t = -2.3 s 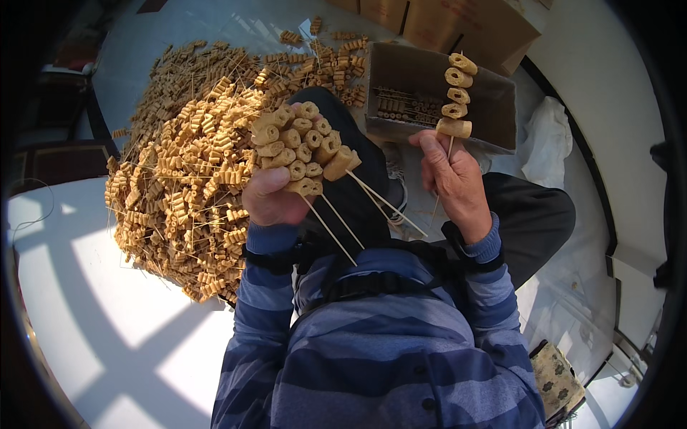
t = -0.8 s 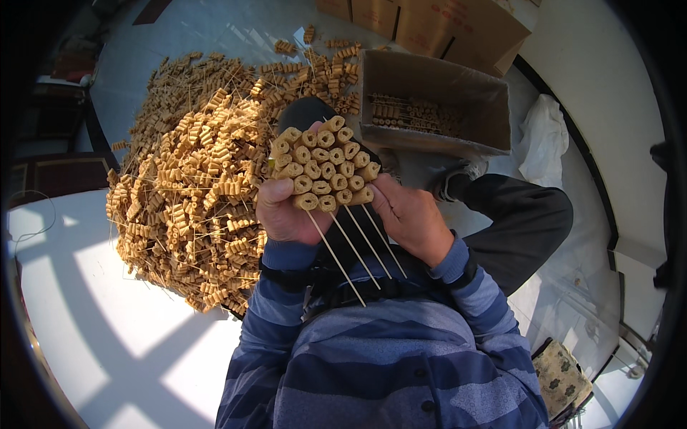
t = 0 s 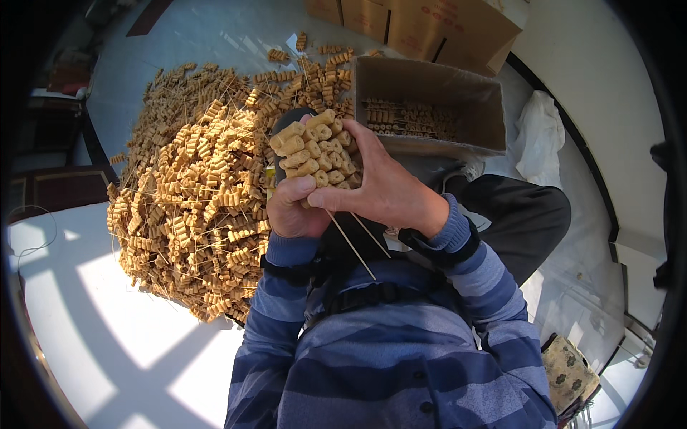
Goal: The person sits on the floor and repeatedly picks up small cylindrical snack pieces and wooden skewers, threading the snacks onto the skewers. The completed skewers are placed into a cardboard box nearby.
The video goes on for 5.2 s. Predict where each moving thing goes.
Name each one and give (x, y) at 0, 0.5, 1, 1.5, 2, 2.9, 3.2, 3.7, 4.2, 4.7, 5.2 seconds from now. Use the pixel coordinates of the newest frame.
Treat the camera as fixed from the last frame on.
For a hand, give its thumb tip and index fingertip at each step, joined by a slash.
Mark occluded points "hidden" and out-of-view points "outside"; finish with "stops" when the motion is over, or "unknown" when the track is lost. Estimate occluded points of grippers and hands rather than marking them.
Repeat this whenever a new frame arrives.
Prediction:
bunch of snack skewers: (319, 156) (353, 117) (451, 75) (435, 112) (429, 101) (406, 108) (392, 110) (379, 110) (368, 117) stops
open cardboard box: (429, 108) (429, 108) (423, 108) (412, 130) stops
left hand: (309, 182)/(310, 117) (351, 142)/(359, 92) (393, 106)/(395, 97) (379, 129)/(378, 126) (379, 131)/(371, 121) (378, 145)/(377, 142) (375, 153)/(372, 153) (376, 149)/(374, 149) (379, 149)/(377, 143) stops
right hand: (316, 205)/(346, 118) (347, 159)/(379, 93) (449, 97)/(473, 64) (440, 129)/(449, 104) (436, 117)/(445, 92) (413, 126)/(418, 94) (401, 127)/(404, 94) (392, 121)/(385, 95) (383, 117)/(373, 98) (384, 122)/(369, 105) (379, 115)/(370, 103)

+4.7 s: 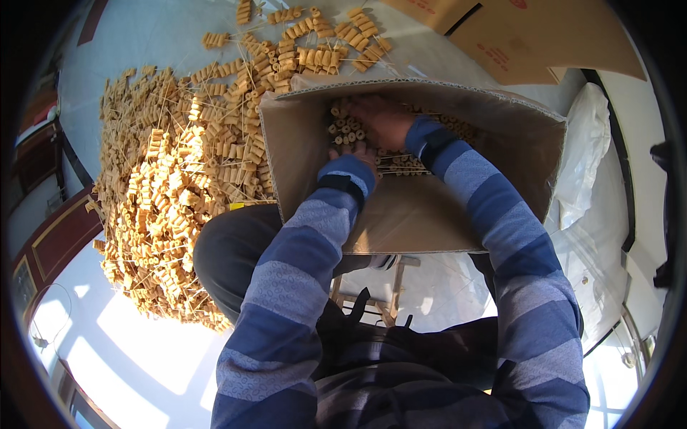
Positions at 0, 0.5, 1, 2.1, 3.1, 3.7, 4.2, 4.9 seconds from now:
bunch of snack skewers: (347, 125) (347, 125) (348, 126) (352, 122) (353, 118) (357, 115) (357, 114) (354, 121)
left hand: (373, 173)/(366, 150) (371, 168)/(367, 149) (371, 169)/(369, 153) (370, 169)/(367, 151) (367, 162)/(357, 146) (358, 150)/(338, 121) (359, 150)/(350, 122) (297, 121)/(272, 104)
right hand: (372, 131)/(347, 105) (364, 121)/(350, 101) (375, 122)/(360, 103) (372, 136)/(365, 127) (374, 140)/(377, 137) (385, 125)/(384, 120) (387, 128)/(386, 121) (373, 121)/(369, 118)

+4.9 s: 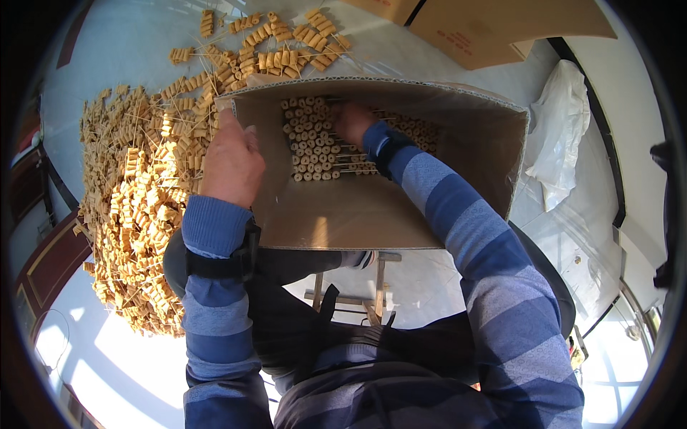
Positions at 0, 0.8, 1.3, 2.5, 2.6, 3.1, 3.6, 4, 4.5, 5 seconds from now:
bunch of snack skewers: hidden hidden hidden hidden hidden hidden (155, 314) (126, 322) (150, 303) (168, 262)
open cardboard box: (370, 161) (376, 157) (391, 135) stops
left hand: (252, 129)/(228, 114) (274, 118)/(246, 87) (194, 298)/(187, 283) (193, 283)/(189, 275) (195, 282)/(193, 279) (190, 289)/(190, 285) (151, 319)/(156, 321) (167, 355)/(182, 350) (206, 340)/(222, 338) (250, 331)/(245, 326)
right hand: (337, 120)/(333, 117) (403, 144)/(400, 133) (399, 241)/(394, 212) (323, 335)/(314, 318) (324, 335)/(316, 317) (326, 336)/(318, 319) (281, 360)/(272, 343) (182, 364)/(178, 342) (171, 341)/(173, 331) (182, 314)/(183, 301)

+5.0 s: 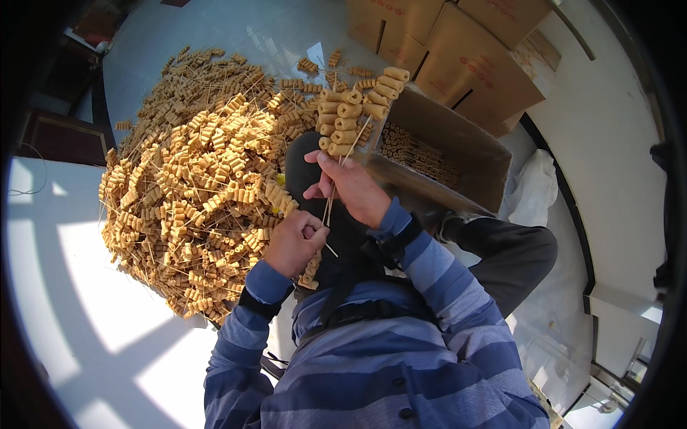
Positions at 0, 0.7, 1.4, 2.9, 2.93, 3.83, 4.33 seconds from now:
bunch of snack skewers: (346, 118) (340, 159) (361, 149) (388, 194) (389, 192) (377, 195) (372, 196)
left hand: (324, 232)/(317, 230) (319, 237)/(322, 232) (336, 265)/(343, 255) (318, 178)/(330, 168) (320, 179)/(331, 169) (295, 179)/(329, 171) (313, 181)/(338, 156)
right hand: (324, 153)/(307, 161) (359, 198)/(354, 206) (348, 196)/(343, 207) (389, 247)/(378, 254) (390, 247)/(379, 253) (388, 241)/(369, 250) (383, 242)/(367, 253)

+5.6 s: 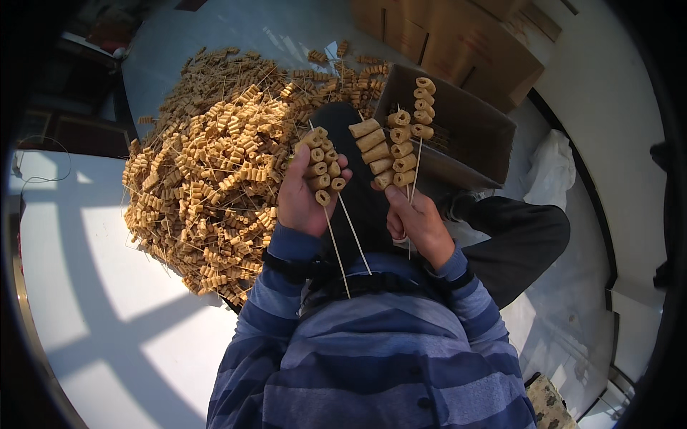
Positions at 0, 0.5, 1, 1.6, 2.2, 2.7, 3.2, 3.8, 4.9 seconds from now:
bunch of snack skewers: (363, 156) (369, 149) (350, 148) (349, 144) (344, 146) (318, 144) (331, 144) (332, 124) (457, 172)
left hand: (298, 147)/(322, 141) (327, 142)/(334, 115) (300, 138)/(332, 126) (305, 137)/(334, 122) (312, 142)/(342, 121) (278, 139)/(317, 117) (289, 140)/(327, 117) (298, 106)/(333, 92) (450, 184)/(462, 166)
right hand: (392, 188)/(375, 191) (376, 187)/(377, 210) (371, 190)/(368, 205) (385, 181)/(383, 177) (378, 185)/(374, 181) (399, 179)/(388, 177) (383, 203)/(364, 212) (407, 194)/(399, 185) (463, 202)/(462, 184)

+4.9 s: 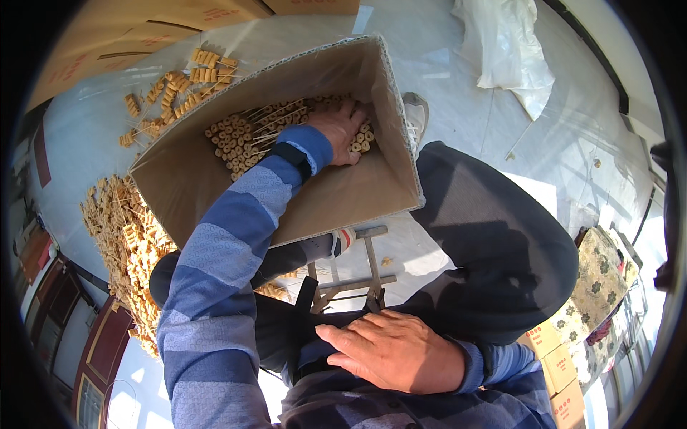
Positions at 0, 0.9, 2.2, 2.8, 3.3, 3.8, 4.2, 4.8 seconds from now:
left hand: (354, 157)/(356, 110) (323, 154)/(355, 108) (349, 140)/(353, 104) (327, 131)/(355, 102) (319, 136)/(353, 105) (323, 131)/(356, 102) (347, 116)/(350, 99) (187, 327)/(175, 322)
right hand: (336, 364)/(324, 326) (335, 351)/(326, 316) (330, 346)/(322, 313) (331, 345)/(325, 312) (330, 343)/(326, 312) (328, 343)/(323, 312) (338, 324)/(334, 298) (320, 303)/(320, 284)

